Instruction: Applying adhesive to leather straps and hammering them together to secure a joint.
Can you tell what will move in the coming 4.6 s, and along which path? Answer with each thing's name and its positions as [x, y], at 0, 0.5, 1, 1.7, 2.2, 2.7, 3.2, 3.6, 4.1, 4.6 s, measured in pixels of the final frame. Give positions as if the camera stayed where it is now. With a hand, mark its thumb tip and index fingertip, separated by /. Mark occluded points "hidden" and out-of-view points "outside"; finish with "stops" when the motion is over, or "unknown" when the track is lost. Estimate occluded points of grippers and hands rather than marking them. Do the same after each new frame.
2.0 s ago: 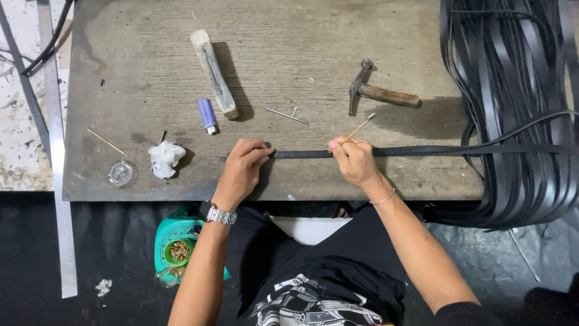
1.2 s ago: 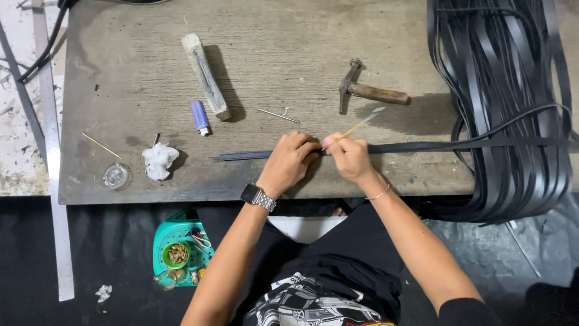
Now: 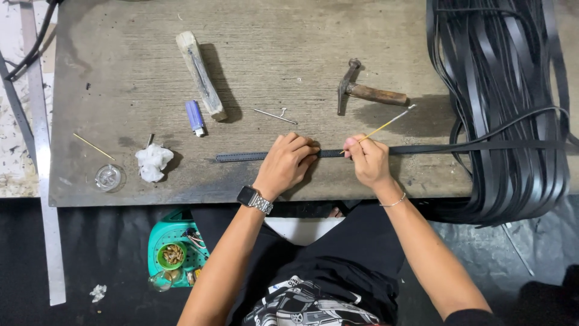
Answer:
thin wooden stick with white tip: [379, 129] [379, 130] [382, 133] [402, 134] [405, 137] [398, 138] [420, 131] [420, 133] [424, 138] [406, 141]
black leather strap with holes: [394, 149] [406, 147] [406, 145] [418, 150] [425, 150] [419, 145] [431, 144] [439, 143] [441, 143] [434, 144]
left hand: [317, 156]/[315, 153] [330, 159]/[328, 146] [335, 156]/[333, 149] [336, 157]/[336, 149] [345, 157]/[345, 148] [344, 157]/[345, 147] [347, 156]/[346, 147] [352, 158]/[351, 145] stops
right hand: [348, 138]/[343, 149] [347, 140]/[344, 149] [346, 141]/[342, 151] [362, 141]/[357, 151] [361, 141]/[357, 151] [356, 143]/[354, 153] [376, 140]/[369, 149] [372, 141]/[367, 149] [371, 142]/[366, 152] [364, 145]/[364, 154]

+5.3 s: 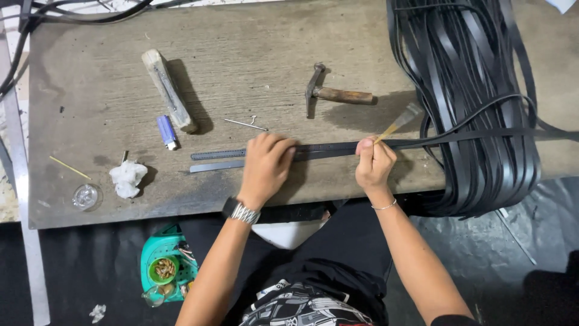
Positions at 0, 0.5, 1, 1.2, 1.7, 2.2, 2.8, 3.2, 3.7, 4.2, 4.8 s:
thin wooden stick with white tip: [391, 129] [305, 133] [292, 143] [297, 151] stops
thin metal hole punch: [246, 124] [246, 124] [246, 124] [246, 124] [246, 124] [246, 124] [246, 124] [240, 122] [239, 169] [259, 159] [260, 161]
black leather strap with holes: [355, 147] [341, 151] [329, 158] stops
plain black leather strap: [348, 153] [327, 156] [336, 161] [345, 158] [333, 59] [281, 79] [283, 80] [286, 77] [281, 76] stops
left hand: [293, 152]/[294, 147] [246, 171]/[248, 162] [247, 175]/[249, 168] [249, 176]/[247, 172] [283, 183]/[282, 174] [282, 187]/[276, 182] [243, 136]/[247, 126] [239, 126]/[234, 123] [246, 171]/[248, 167] [257, 157]/[261, 153] [261, 160]/[266, 159]
right hand: [366, 139]/[356, 154] [329, 138]/[334, 141] [339, 137]/[341, 133] [335, 172]/[331, 178] [317, 88]/[315, 89] [282, 143]/[282, 138] [284, 185]/[279, 159] [282, 191]/[280, 156] [282, 193]/[279, 158] [278, 200]/[280, 154] [277, 197]/[276, 157]

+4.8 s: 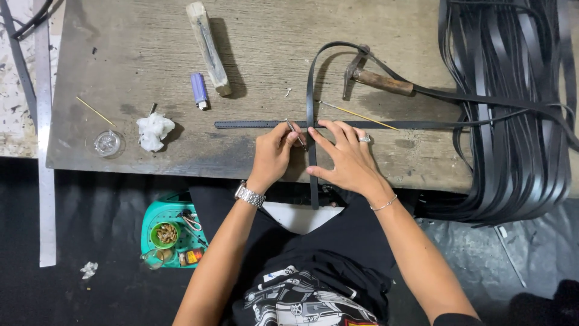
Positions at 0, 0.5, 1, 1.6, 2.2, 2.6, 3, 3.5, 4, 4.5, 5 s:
wooden-handled hammer: [369, 79] [369, 79] [369, 79] [369, 79] [369, 79] [369, 79] [372, 80] [371, 134] [372, 156] [385, 108] [382, 101]
thin metal hole punch: [296, 132] [303, 136] [306, 138] [308, 139] [309, 138] [312, 144] [315, 146] [318, 149] [319, 150] [317, 149] [315, 144]
left hand: [297, 131]/[302, 131] [310, 135]/[313, 134] [312, 138]/[315, 136] [312, 139]/[317, 138] [311, 138]/[316, 139] [314, 145]/[320, 144] [316, 148]/[322, 146] [314, 150]/[323, 148] [312, 151]/[323, 148] [313, 149]/[321, 147] [313, 150]/[320, 145]
right hand: [306, 172]/[310, 131] [305, 172]/[312, 131] [304, 173]/[312, 132] [304, 172]/[313, 132] [305, 173]/[314, 134] [349, 129]/[353, 108] [379, 96]/[391, 82] [376, 154]/[380, 154] [375, 182]/[379, 179] [386, 128]/[399, 118] [312, 165]/[315, 133]

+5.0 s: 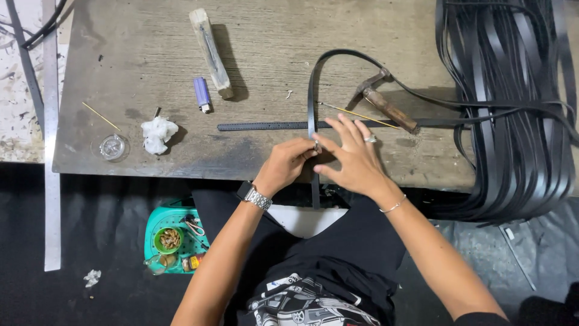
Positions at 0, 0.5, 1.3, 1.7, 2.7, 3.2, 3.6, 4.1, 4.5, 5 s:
thin metal hole punch: [316, 145] [306, 136] [313, 142] [316, 143] [318, 145] [312, 139] [304, 134] [306, 133] [312, 139] [314, 139]
left hand: [315, 151]/[321, 146] [309, 139]/[312, 139] [313, 145]/[319, 145] [314, 146]/[320, 146] [315, 148]/[321, 146] [312, 143]/[319, 140] [307, 136]/[310, 138] [309, 136]/[312, 138] [312, 141]/[317, 141] [310, 143]/[318, 142]
right hand: [314, 166]/[316, 134] [311, 176]/[314, 142] [369, 124]/[379, 105] [383, 113]/[393, 111] [381, 126]/[393, 115] [311, 163]/[317, 139] [309, 169]/[316, 139] [309, 170]/[314, 139] [349, 138]/[358, 113] [378, 125]/[383, 125]

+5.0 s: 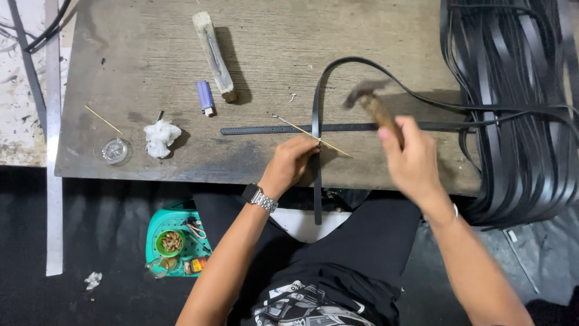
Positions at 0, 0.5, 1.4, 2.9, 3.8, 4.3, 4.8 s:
thin wooden stick with white tip: [312, 136] [312, 136] [343, 135] [260, 99] stops
wooden-handled hammer: [379, 111] [354, 153] [388, 109] stops
thin metal hole punch: [318, 142] [319, 146] [318, 145] [319, 142] [308, 136] stops
right hand: [383, 129]/[388, 128] [367, 168]/[373, 165] [347, 144]/[352, 147] [325, 142]/[325, 129] [313, 174]/[321, 149] stops

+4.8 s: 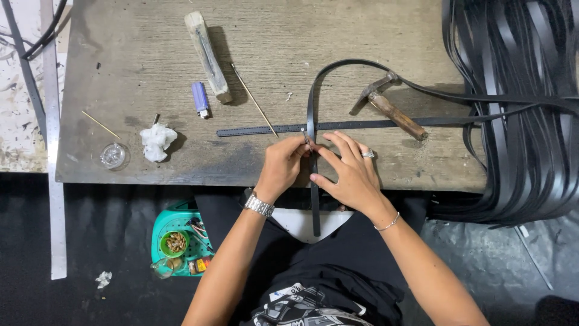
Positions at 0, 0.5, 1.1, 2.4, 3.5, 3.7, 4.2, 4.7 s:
wooden-handled hammer: [386, 108] [386, 104] [373, 114] [376, 117] [354, 152] [375, 154] [381, 111] [380, 113]
thin metal hole punch: [306, 139] [313, 146] [311, 145] [307, 139] [316, 149] [317, 147] [316, 146] [301, 137]
right hand: [310, 177]/[319, 153] [387, 118]/[401, 108] [375, 128]/[387, 115] [309, 173]/[316, 147] [357, 168]/[363, 160] [370, 170]/[372, 165] [381, 127]/[393, 115] [311, 170]/[315, 142]

